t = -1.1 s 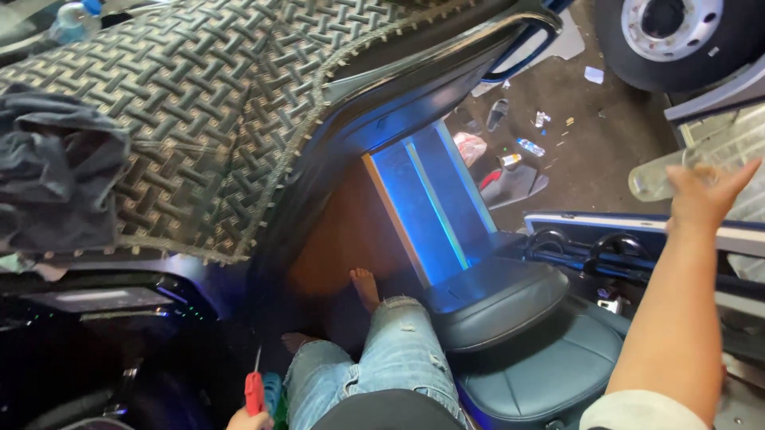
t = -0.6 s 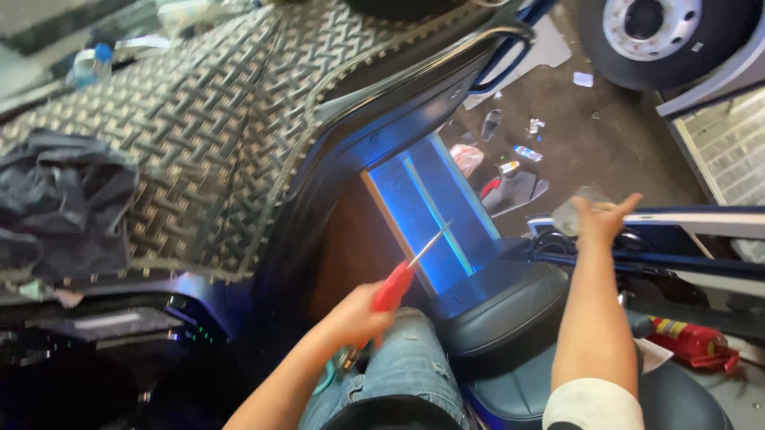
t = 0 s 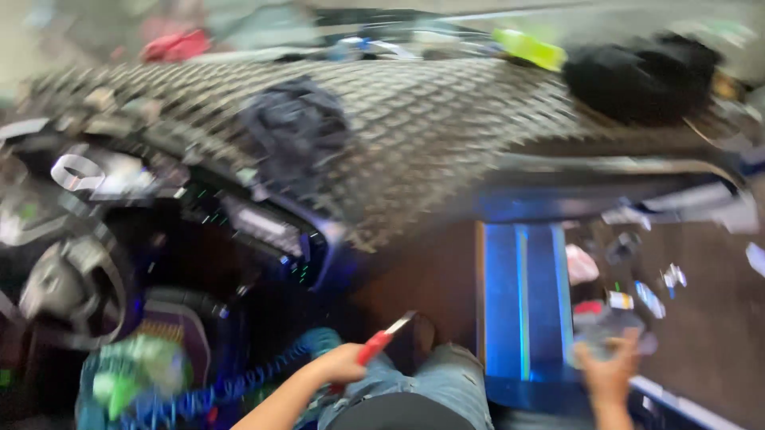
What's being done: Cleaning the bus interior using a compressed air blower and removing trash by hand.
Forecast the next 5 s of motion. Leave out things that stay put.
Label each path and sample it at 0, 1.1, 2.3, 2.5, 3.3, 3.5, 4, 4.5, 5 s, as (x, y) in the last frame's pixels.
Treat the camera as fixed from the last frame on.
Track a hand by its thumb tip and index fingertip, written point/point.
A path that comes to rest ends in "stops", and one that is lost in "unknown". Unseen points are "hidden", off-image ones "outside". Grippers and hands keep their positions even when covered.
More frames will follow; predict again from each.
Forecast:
red air blow gun: (372, 349) outside (277, 417) (264, 403) (236, 369) (284, 340) (300, 336) (192, 340) (208, 312)
clear glass cup: (610, 336) (323, 306) (313, 312) stops
blue coiled air hose: (203, 392) (139, 400) (144, 417) (141, 418) (95, 416) (110, 423) (94, 420) (58, 411) (76, 389)
left hand: (359, 372)/(365, 364) outside outside (257, 424)/(263, 427) (210, 413)/(224, 378) (199, 411)/(207, 399) (198, 397)/(211, 387) (190, 365)/(199, 328) (210, 323)/(218, 309)
right hand: (578, 345)/(614, 340) (325, 316)/(315, 306) (354, 386)/(360, 368) (367, 383)/(371, 367) (238, 368)/(248, 366) (280, 325)/(282, 329) (293, 327)/(296, 335) (148, 355)/(162, 332) (290, 153)/(288, 135)

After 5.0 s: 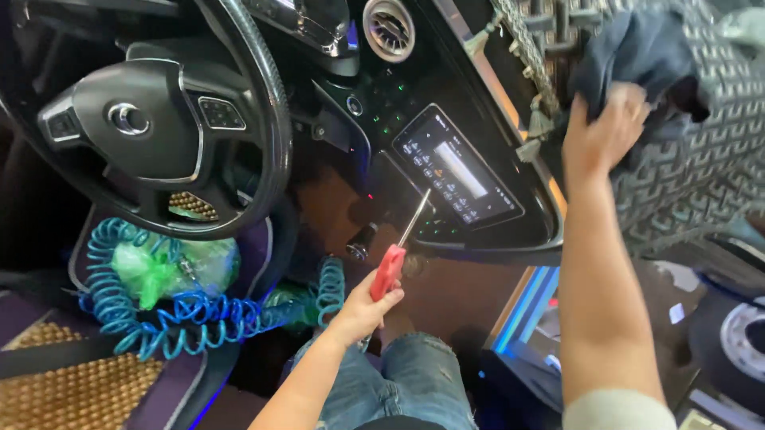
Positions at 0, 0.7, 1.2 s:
red air blow gun: (387, 272) (417, 291) (409, 323)
dark gray cloth: (636, 81) (481, 110) (499, 250)
blue coiled air hose: (203, 322) (218, 308) (205, 311)
left hand: (400, 294)/(396, 271) (421, 304)/(413, 291) (410, 339)/(401, 329)
right hand: (580, 108)/(614, 89) (450, 133)/(445, 108) (516, 297)/(500, 276)

